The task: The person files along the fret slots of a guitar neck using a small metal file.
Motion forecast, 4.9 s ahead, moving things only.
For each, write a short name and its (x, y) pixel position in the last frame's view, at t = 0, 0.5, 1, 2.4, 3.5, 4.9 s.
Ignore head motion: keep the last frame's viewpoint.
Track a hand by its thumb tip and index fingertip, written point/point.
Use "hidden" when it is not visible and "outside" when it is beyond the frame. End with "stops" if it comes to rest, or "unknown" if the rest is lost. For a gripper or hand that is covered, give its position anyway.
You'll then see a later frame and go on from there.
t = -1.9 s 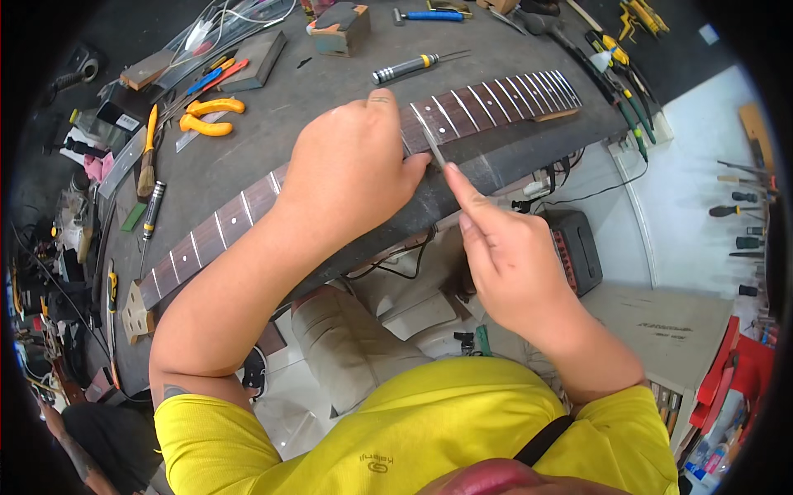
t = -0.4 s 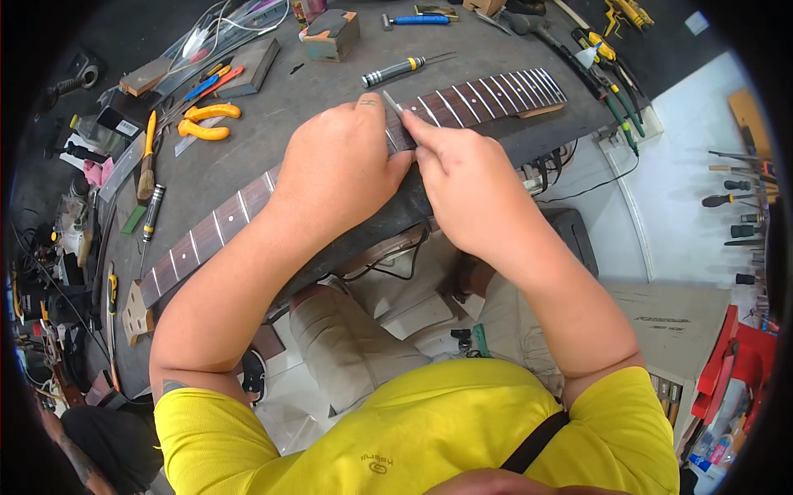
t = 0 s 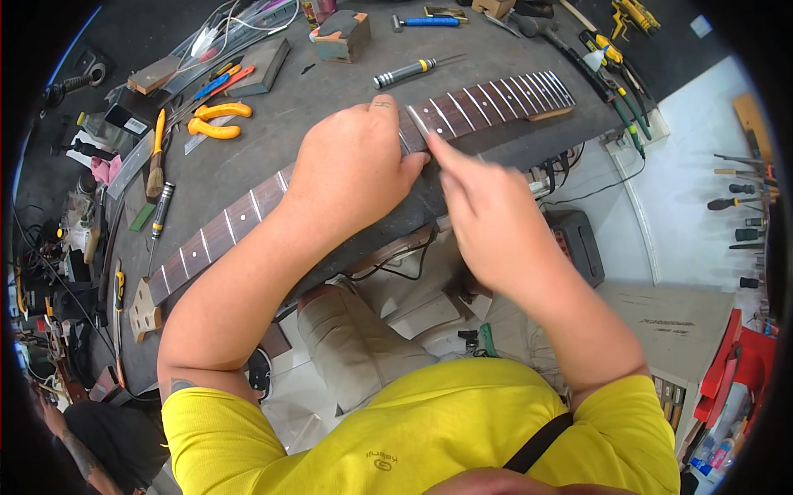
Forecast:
small metal file: (423, 127) (431, 135) (439, 155) (430, 142) (423, 117) (426, 131)
right hand: (452, 176)/(435, 138) (462, 194)/(443, 149) (461, 201)/(447, 162) (455, 184)/(442, 148) (451, 168)/(437, 135) (454, 195)/(440, 147)

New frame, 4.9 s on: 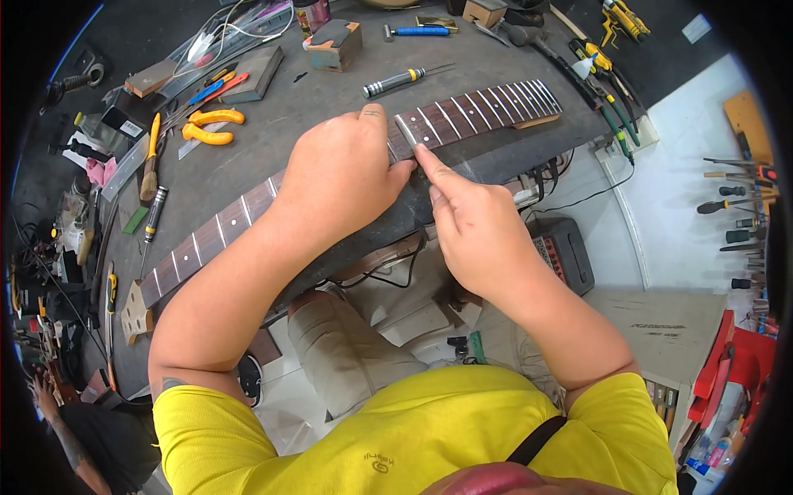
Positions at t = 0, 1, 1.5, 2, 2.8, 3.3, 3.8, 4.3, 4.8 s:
small metal file: (411, 140) (422, 157) (431, 175) (416, 152) (425, 171) (424, 164) (417, 153) (427, 166) (445, 187)
right hand: (439, 203)/(426, 155) (444, 212)/(434, 166) (451, 220)/(438, 174) (445, 207)/(430, 161) (449, 226)/(437, 178) (455, 219)/(435, 168) (453, 221)/(432, 169) (452, 223)/(435, 173) (472, 255)/(453, 201)

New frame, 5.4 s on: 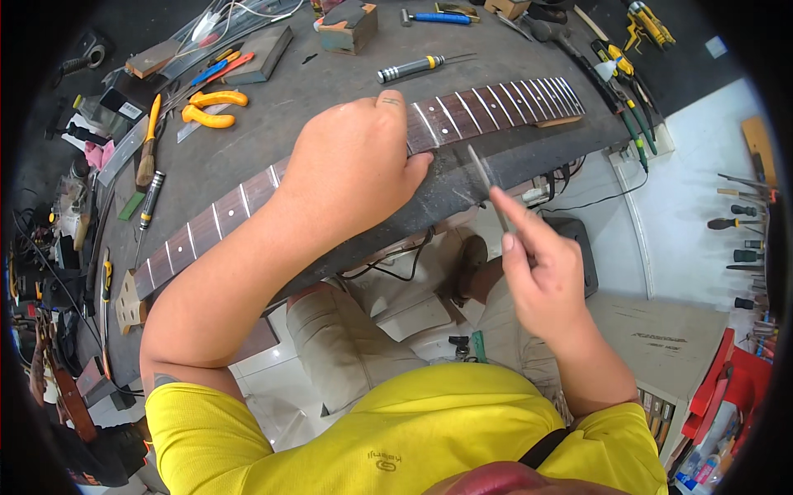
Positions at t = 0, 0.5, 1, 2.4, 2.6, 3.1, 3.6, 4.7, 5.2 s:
small metal file: (486, 177) (470, 159) (444, 115) (448, 121) (447, 121) (437, 100) (465, 144) (452, 135) (468, 167)
right hand: (503, 237)/(489, 192) (491, 206)/(477, 162) (468, 178)/(458, 140) (476, 160)/(462, 129) (476, 159)/(462, 132) (473, 149)/(456, 119) (487, 183)/(471, 146) (479, 197)/(462, 153) (488, 217)/(475, 170)

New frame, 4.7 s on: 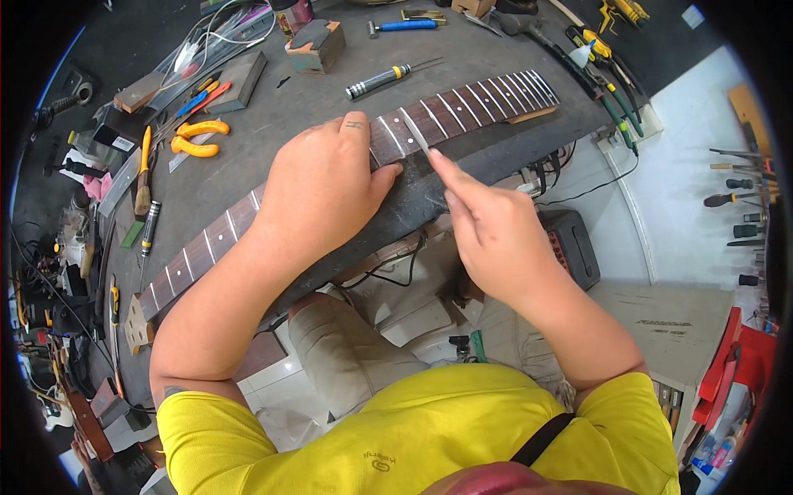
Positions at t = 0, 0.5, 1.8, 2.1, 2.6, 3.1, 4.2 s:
small metal file: (423, 142) (441, 172) (396, 101) (480, 152) (440, 154) (443, 154) (451, 169)
right hand: (455, 201)/(435, 158) (465, 220)/(447, 175) (424, 137)/(412, 111) (508, 213)/(496, 169) (463, 199)/(460, 159) (473, 209)/(451, 148) (484, 214)/(463, 162)

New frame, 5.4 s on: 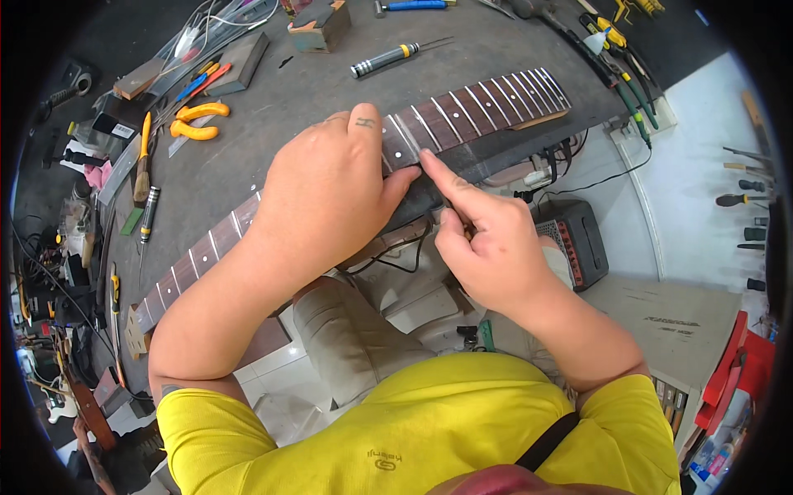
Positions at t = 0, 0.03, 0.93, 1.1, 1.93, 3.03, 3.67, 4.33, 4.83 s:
small metal file: (414, 145) (417, 148) (432, 167) (410, 138) (420, 149) (397, 115) (394, 110) (398, 109) (418, 146)
right hand: (455, 230)/(432, 158) (456, 230)/(433, 159) (468, 235)/(443, 165) (456, 213)/(429, 147) (459, 212)/(434, 154) (438, 184)/(425, 136) (433, 168)/(417, 127) (442, 178)/(421, 130) (458, 211)/(437, 161)

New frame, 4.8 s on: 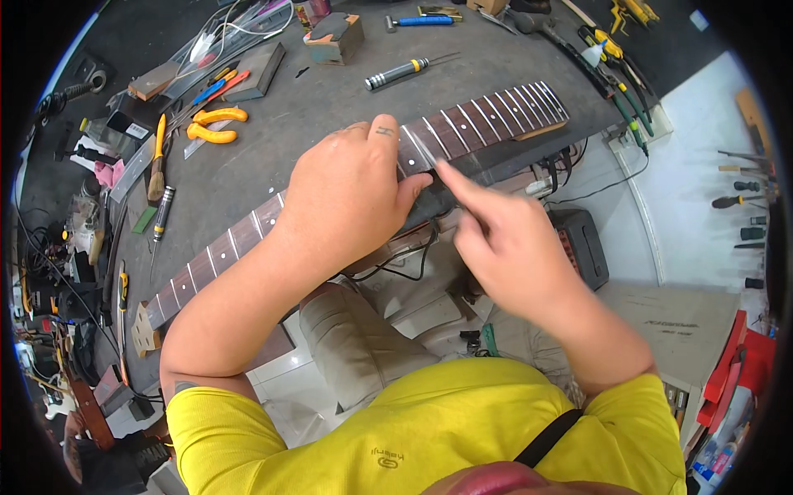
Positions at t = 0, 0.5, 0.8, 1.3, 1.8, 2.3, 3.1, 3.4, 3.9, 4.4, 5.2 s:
small metal file: (429, 155) (448, 179) (425, 156) (448, 180) (488, 201) (502, 148) (477, 159) (466, 168) (424, 143) (434, 164) (453, 187)
guitar neck with dark fretboard: (408, 151) (415, 151) (405, 152) (413, 151) (412, 152) (325, 188) (431, 136) (418, 149) stops
left hand: (417, 177)/(380, 145) (418, 177)/(384, 142) (415, 175)/(380, 143) (417, 175)/(383, 142) (420, 177)/(384, 145) (436, 170)/(405, 138) (431, 168)/(398, 133) (427, 176)/(391, 142) (421, 175)/(382, 146) stops
right hand: (466, 215)/(446, 170) (477, 235)/(455, 184) (458, 222)/(442, 169) (475, 238)/(454, 182) (514, 269)/(499, 205) (518, 216)/(513, 160) (488, 186)/(477, 152) (495, 215)/(484, 180) (452, 184)/(441, 152) (459, 196)/(447, 166) (479, 236)/(467, 194)

